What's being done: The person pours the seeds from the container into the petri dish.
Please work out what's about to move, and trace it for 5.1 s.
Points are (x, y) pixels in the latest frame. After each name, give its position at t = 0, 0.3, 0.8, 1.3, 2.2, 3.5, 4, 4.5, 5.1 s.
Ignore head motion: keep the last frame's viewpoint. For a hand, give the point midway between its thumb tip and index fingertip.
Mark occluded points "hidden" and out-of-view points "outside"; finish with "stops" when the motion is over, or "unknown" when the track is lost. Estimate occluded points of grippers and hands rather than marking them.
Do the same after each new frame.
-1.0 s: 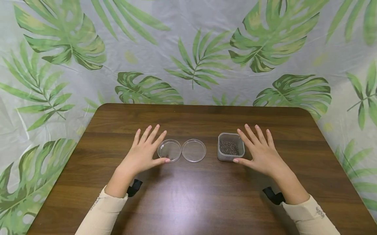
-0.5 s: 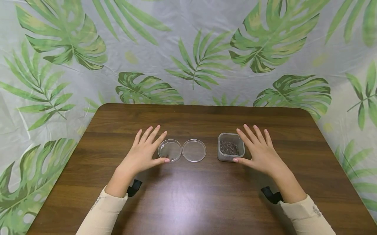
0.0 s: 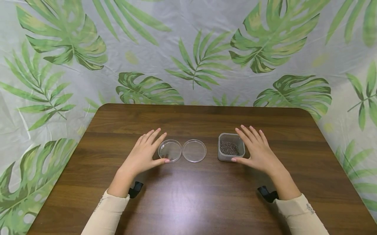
square plastic seed container: (231, 148) (231, 148) (231, 148) (231, 148) (231, 148) (232, 145) (230, 141) (223, 137) (216, 134)
right hand: (236, 144) (236, 144) (235, 144) (236, 145) (237, 145) (237, 144) (236, 140) (229, 137) (222, 134)

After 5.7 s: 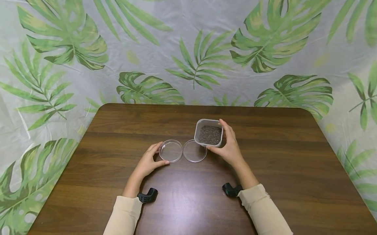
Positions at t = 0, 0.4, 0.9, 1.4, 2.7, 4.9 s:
square plastic seed container: (209, 133) (202, 133) (196, 134) (191, 136) (184, 138) (182, 138)
right hand: (216, 134) (209, 134) (202, 135) (197, 136) (190, 138) (185, 138)

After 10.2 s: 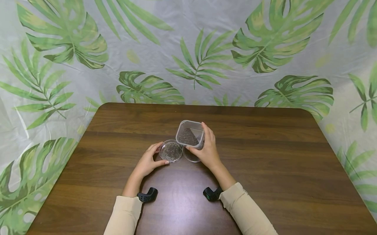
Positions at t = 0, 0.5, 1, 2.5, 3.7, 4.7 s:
square plastic seed container: (190, 134) (194, 134) (198, 134) (224, 137) (236, 139) (237, 140)
right hand: (197, 135) (200, 135) (204, 135) (230, 137) (242, 139) (245, 140)

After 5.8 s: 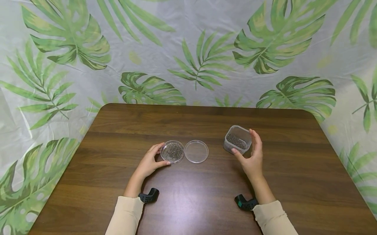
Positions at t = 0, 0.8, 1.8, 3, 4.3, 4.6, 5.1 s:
right hand: (244, 140) (227, 143) (212, 149) (205, 150) stops

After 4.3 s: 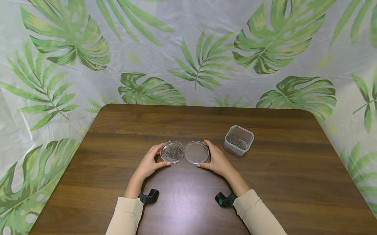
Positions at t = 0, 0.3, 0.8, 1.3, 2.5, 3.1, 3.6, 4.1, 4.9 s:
clear petri dish lid: (197, 152) (197, 152) (196, 152) (195, 152) (191, 149) (189, 148) (187, 148) (185, 148) (182, 148)
right hand: (203, 151) (203, 151) (202, 151) (202, 150) (194, 146) (190, 145) (189, 145) (187, 146) (184, 147)

